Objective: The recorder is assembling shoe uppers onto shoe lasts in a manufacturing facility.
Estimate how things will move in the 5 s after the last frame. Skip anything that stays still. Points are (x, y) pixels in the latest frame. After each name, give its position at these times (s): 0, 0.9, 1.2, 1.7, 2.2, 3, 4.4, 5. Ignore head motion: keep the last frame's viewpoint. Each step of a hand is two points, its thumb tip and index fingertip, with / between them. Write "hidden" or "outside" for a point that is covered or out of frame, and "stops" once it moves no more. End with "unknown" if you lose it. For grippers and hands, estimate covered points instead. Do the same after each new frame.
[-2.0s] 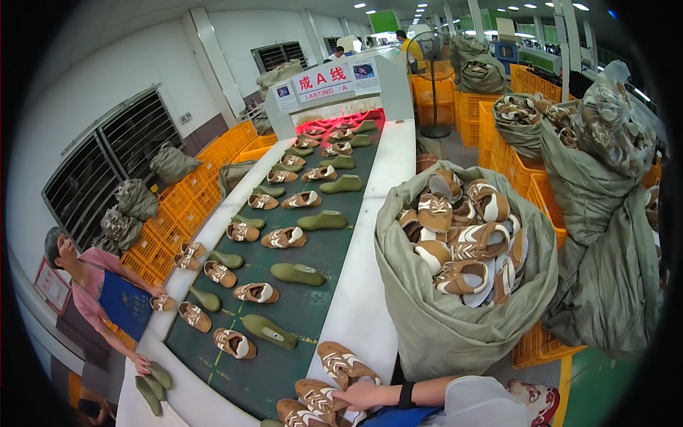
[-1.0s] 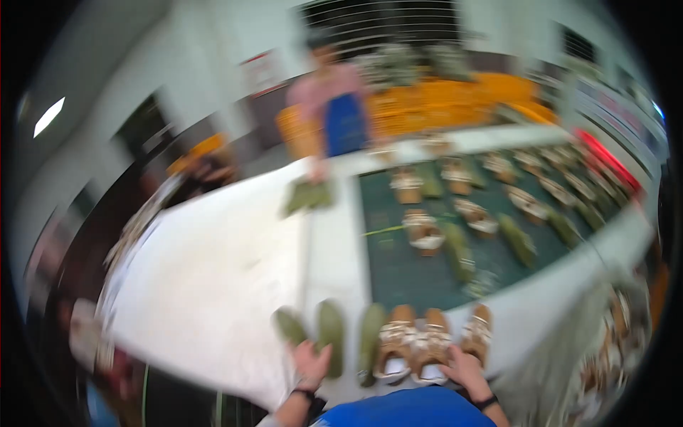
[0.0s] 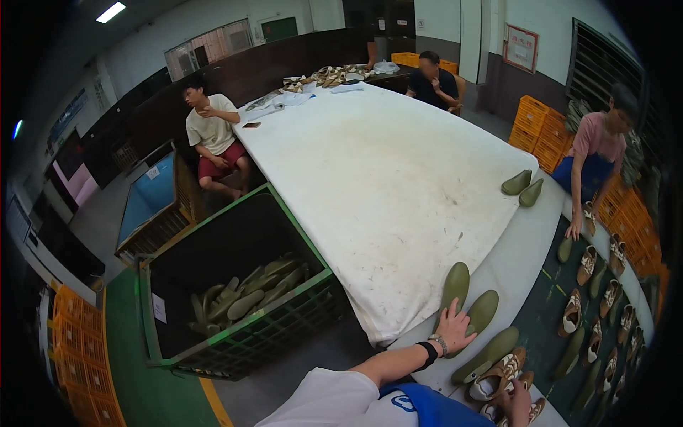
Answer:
green shoe last: (487, 355) (487, 355) (487, 355) (487, 345) (536, 313) (544, 331) stops
brown and white shoe upper: (497, 375) (497, 375) (497, 375) (497, 375) (497, 375) (494, 339) (436, 323) (439, 326)
left hand: (474, 333)/(465, 318) (475, 312)/(486, 303) (464, 336)/(479, 318) (463, 343)/(468, 332) (459, 342)/(466, 331) (458, 338)/(470, 326) (412, 283)/(417, 292) (416, 286)/(417, 297)
right hand: (503, 395)/(514, 378) (450, 368)/(456, 354) (460, 358)/(469, 349) (466, 360)/(485, 350) (537, 322)/(544, 312) (460, 339)/(464, 338) (482, 328)/(463, 331) (486, 336)/(468, 340)

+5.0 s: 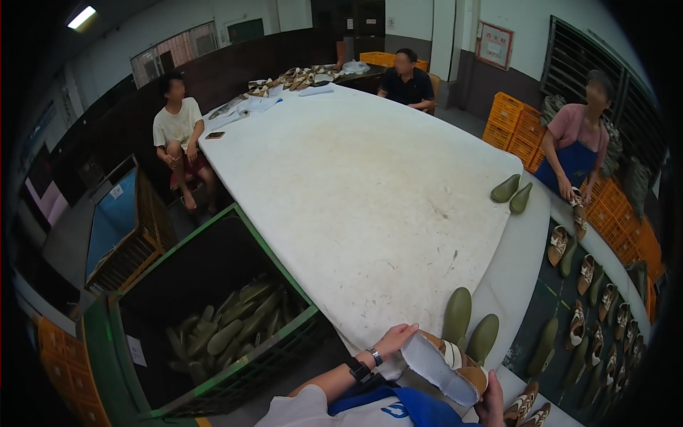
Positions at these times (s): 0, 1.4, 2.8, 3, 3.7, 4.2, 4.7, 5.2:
brown and white shoe upper: (444, 365) (558, 301) (572, 329) stops
brown and white shoe upper: (518, 412) (518, 412) (485, 382) (493, 387) (503, 382) stops
brown and white shoe upper: (540, 419) (540, 419) (504, 379) (510, 377) (503, 382) (503, 382) (497, 379) (513, 381)
left hand: (416, 325)/(417, 335) (397, 348)/(397, 343) (455, 354)/(471, 338) (458, 346)/(471, 328) (462, 392)/(476, 380) (464, 397)/(475, 386) (466, 391)/(477, 380) outside
right hand: (495, 371)/(475, 376) (544, 313)/(550, 311) (464, 392)/(472, 386) (467, 393)/(476, 384) unknown

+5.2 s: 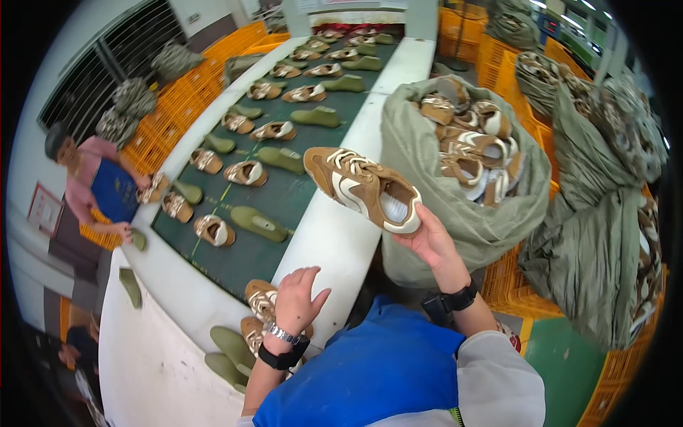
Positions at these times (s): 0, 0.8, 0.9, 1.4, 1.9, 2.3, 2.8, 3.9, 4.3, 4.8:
brown and white shoe upper: (363, 189) (319, 269) (324, 264) (317, 267) (319, 269) (317, 267) (316, 270) stops
brown and white shoe upper: (459, 169) (457, 167) (460, 169) (439, 134) (340, 210) (326, 241) stops
brown and white shoe upper: (475, 146) (475, 146) (475, 146) (475, 146) (475, 146) (471, 148) (477, 125) (346, 202) stops
left hand: (326, 292)/(318, 271) (321, 282)/(288, 261) (324, 281)/(300, 256) (341, 304)/(334, 292) stops
right hand: (420, 204)/(407, 202) (465, 169)/(462, 162) (471, 192)/(473, 186) (468, 168)/(461, 175) (350, 224)/(347, 216) (478, 166)/(481, 164) (504, 137)/(489, 133) (366, 219)/(368, 217) (462, 162)/(460, 157) (476, 169)/(479, 168)

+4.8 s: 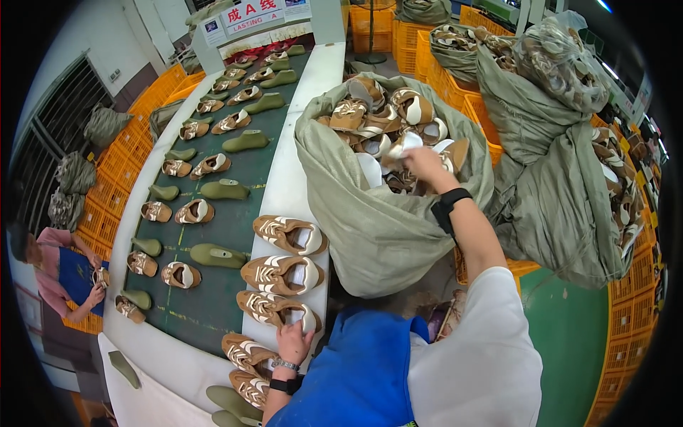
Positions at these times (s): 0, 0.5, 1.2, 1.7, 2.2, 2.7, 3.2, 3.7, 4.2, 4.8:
green shoe last: (234, 404) (234, 404) (234, 404) (234, 404) (234, 404) (234, 404) (234, 404) (234, 404) (234, 404) (196, 372)
brown and white shoe upper: (276, 312) (275, 310) (275, 310) (276, 312) (276, 312) (264, 318) (248, 330) (213, 410) outside outside
brown and white shoe upper: (406, 152) (324, 159) (275, 248) stops
brown and white shoe upper: (452, 158) (452, 158) (452, 158) (442, 168) (403, 153) (286, 308) (279, 316) (218, 406) outside outside
left hand: (312, 332)/(302, 322) (315, 330)/(304, 323) (317, 332)/(307, 323) (313, 334)/(303, 325) (313, 334)/(304, 326) (318, 339)/(308, 331) (309, 354)/(302, 343) (224, 425)/(215, 406) outside outside
right hand: (405, 161)/(409, 159) (336, 102)/(325, 102) (304, 276)/(297, 269) (433, 185)/(452, 164) (428, 146)/(419, 130) (286, 298)/(277, 288) (283, 308)/(280, 315) (225, 406)/(213, 393) (268, 415)/(255, 414) (195, 356)/(194, 358)

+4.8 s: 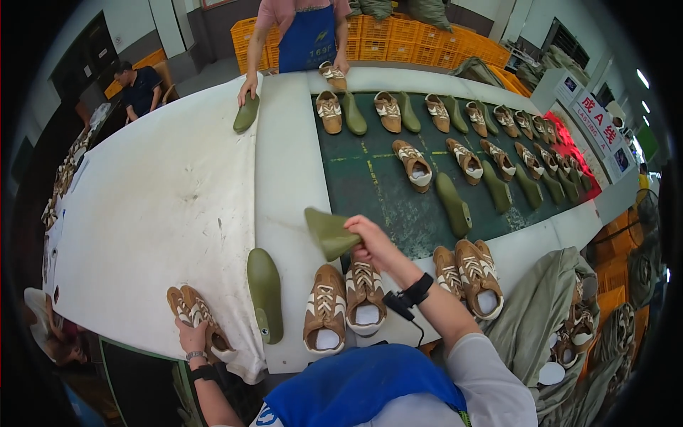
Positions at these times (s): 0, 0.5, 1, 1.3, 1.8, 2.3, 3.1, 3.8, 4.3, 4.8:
green shoe last: (333, 234) (377, 201) (388, 197) stops
green shoe last: (265, 294) (265, 294) (265, 294) (265, 294) (265, 294) (260, 286) (366, 303) (352, 299) (352, 299) (349, 286)
brown and white shoe upper: (326, 309) (326, 309) (326, 309) (326, 309) (326, 309) (326, 309) (326, 309) (310, 290) (292, 213) (266, 166)
brown and white shoe upper: (364, 296) (364, 296) (364, 291) (365, 281) (350, 170) stops
brown and white shoe upper: (205, 318) (205, 318) (204, 316) (206, 317) (206, 316) (203, 312) (203, 312) (204, 310) (271, 320) (274, 317)
brown and white shoe upper: (182, 310) (184, 308) (182, 304) (182, 304) (184, 306) (181, 301) (181, 299) (185, 296) (266, 299) (271, 298)
left hand: (204, 324)/(178, 314) (206, 324)/(180, 314) (203, 317)/(176, 308) (203, 318)/(176, 309) (206, 323)/(178, 313) (205, 317)/(176, 307) (204, 315)/(175, 305) (206, 316)/(180, 303) (262, 336)/(259, 300) (265, 336)/(263, 300)
right hand: (351, 227)/(348, 227) (390, 226)/(384, 223) (373, 340)/(370, 327) (371, 321)/(369, 311) (352, 192)/(355, 182) (261, 348)/(251, 330) (380, 339)/(379, 331) (335, 324)/(340, 309) (313, 233)/(309, 223) (359, 303)/(355, 279)

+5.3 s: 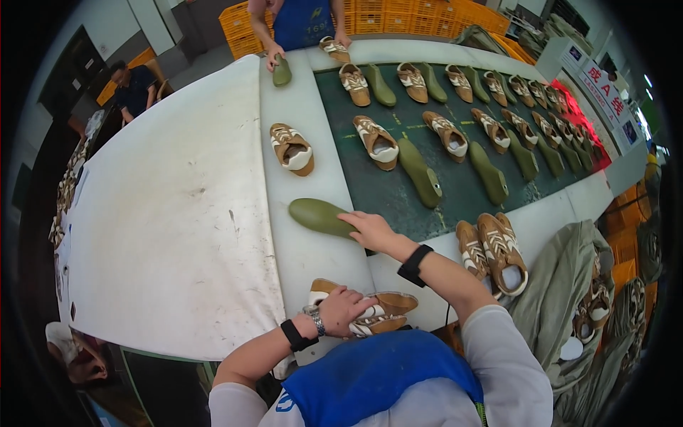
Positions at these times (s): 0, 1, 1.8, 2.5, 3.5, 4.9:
green shoe last: (326, 218) (298, 212) (359, 197) (369, 203) (369, 203) (358, 202)
brown and white shoe upper: (291, 148) (387, 220) (460, 286) (454, 288) (444, 283) (446, 280)
brown and white shoe upper: (371, 325) (363, 322) (350, 330) (350, 330) (307, 202) (297, 203)
brown and white shoe upper: (368, 303) (362, 298) (353, 299) (353, 299) (295, 178) (289, 181)
left hand: (355, 332)/(375, 301) (353, 336)/(369, 297) (360, 207)/(367, 206) (365, 272)/(379, 236) (301, 199)/(301, 172) (355, 216)/(361, 211)
right hand: (352, 234)/(342, 216) (392, 246)/(398, 242) (442, 320)/(450, 316) (433, 324)/(441, 319) (426, 317)/(434, 312) (425, 317)/(432, 312)

